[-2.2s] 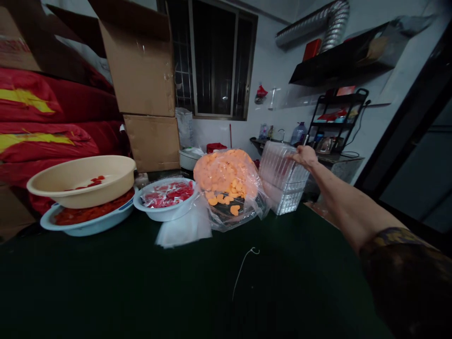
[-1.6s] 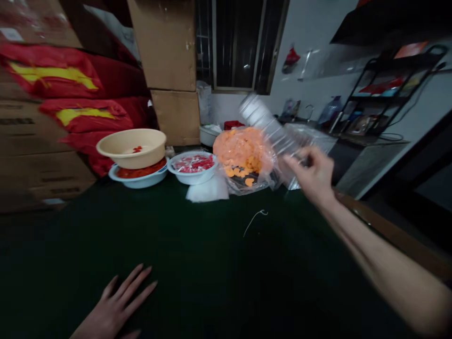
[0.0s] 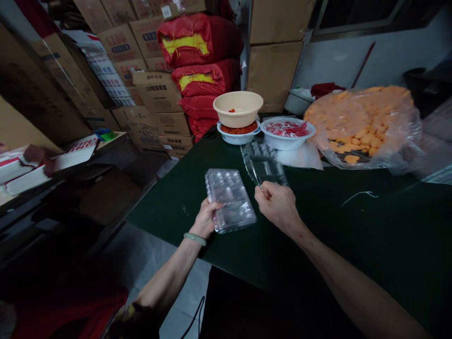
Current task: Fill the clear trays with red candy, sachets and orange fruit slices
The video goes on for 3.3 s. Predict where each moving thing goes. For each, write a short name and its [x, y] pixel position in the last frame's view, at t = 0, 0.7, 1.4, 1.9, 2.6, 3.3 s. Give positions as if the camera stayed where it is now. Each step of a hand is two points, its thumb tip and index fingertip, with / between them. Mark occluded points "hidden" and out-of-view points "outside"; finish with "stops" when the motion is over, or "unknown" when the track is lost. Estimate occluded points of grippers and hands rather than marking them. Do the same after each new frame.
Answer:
small stack of clear trays: [230, 200] [195, 198] [196, 199] [197, 199] [199, 215] [203, 201]
clear plastic tray: [264, 168] [253, 193] [238, 180] [236, 166] [210, 155] [198, 162]
left hand: [223, 205]/[221, 196] [185, 203]/[188, 196] [186, 205]/[191, 197] [188, 205]/[190, 198] [188, 211]/[184, 206] [197, 194]/[197, 201]
right hand: [255, 189]/[265, 201] [269, 191]/[273, 196] [266, 187]/[264, 187] [242, 179]/[241, 185] [209, 167]/[211, 167] [205, 209]/[223, 210]

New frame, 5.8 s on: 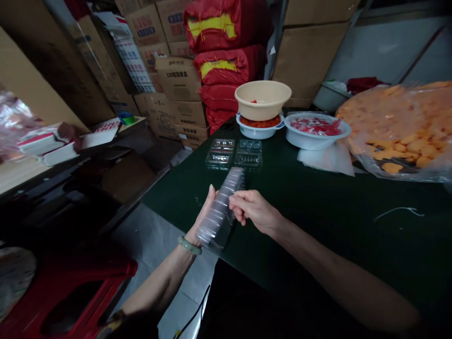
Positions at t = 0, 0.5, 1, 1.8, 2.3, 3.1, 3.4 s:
small stack of clear trays: [222, 207] [233, 225] [237, 223] [185, 224] [196, 222] [217, 219] [222, 218]
clear plastic tray: hidden hidden hidden [236, 199] [202, 184] [184, 192] [184, 192]
left hand: [213, 189]/[234, 210] [218, 196]/[237, 224] [223, 198]/[240, 221] [155, 215]/[184, 200] unknown
right hand: [230, 197]/[234, 208] [229, 206]/[234, 215] [227, 206]/[233, 211] [250, 184]/[256, 192] [218, 182]/[217, 185] [197, 227]/[217, 226] [209, 220]/[221, 222]

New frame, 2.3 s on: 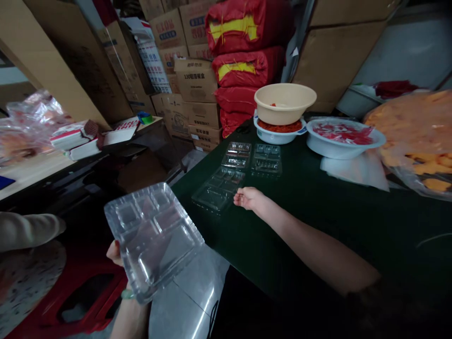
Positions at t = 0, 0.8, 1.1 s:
small stack of clear trays: [219, 231] [245, 232] [250, 231]
clear plastic tray: [220, 188] [213, 200] [213, 200]
right hand: [236, 187]/[234, 190] [224, 239]/[244, 239] [237, 231]/[248, 235]

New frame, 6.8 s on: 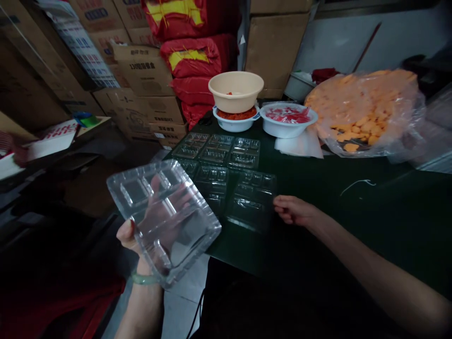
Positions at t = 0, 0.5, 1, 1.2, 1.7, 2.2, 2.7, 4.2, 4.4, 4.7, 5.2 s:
small stack of clear trays: [166, 219] [227, 219] [268, 214] [261, 211] [220, 204] [238, 209] [284, 229] [216, 217] [222, 220] [284, 228] [306, 229]
left hand: [131, 217]/[150, 184] [218, 216]/[224, 186] [270, 213]/[283, 208] [264, 205]/[261, 192] [194, 191]/[214, 170] [217, 194]/[231, 174] [287, 223]/[297, 234] [188, 211]/[217, 188] [198, 208]/[223, 184] [282, 225]/[287, 206] [314, 224]/[307, 201]
right hand: [272, 205]/[280, 205] [267, 206]/[266, 209] [266, 225]/[277, 229] [263, 217]/[266, 224] [302, 165]/[310, 168] [301, 161]/[301, 165] [278, 238]/[283, 244] [309, 225]/[315, 228] [322, 221]/[320, 220] [285, 265]/[296, 261] [302, 238]/[301, 247]

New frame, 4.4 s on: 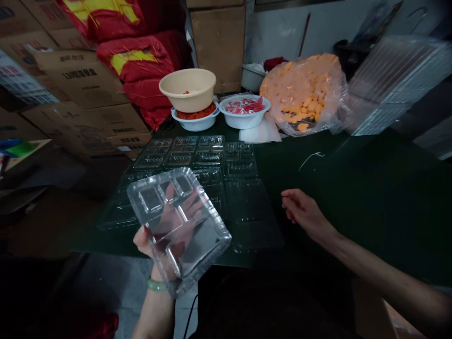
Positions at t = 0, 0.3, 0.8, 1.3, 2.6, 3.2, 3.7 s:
small stack of clear trays: [180, 227] [236, 218] [257, 213] [227, 208] [281, 216] [271, 212] [208, 204]
left hand: [147, 223]/[179, 189] [232, 217]/[240, 196] [262, 207]/[259, 187] [200, 187]/[220, 170] [279, 203]/[286, 227] [276, 205]/[275, 199] [191, 195]/[210, 173]
right hand: [281, 200]/[280, 200] [239, 254]/[250, 247] [252, 224]/[256, 231] [310, 152]/[316, 158] [276, 221]/[279, 229] [274, 219]/[276, 225] [360, 212]/[361, 218]

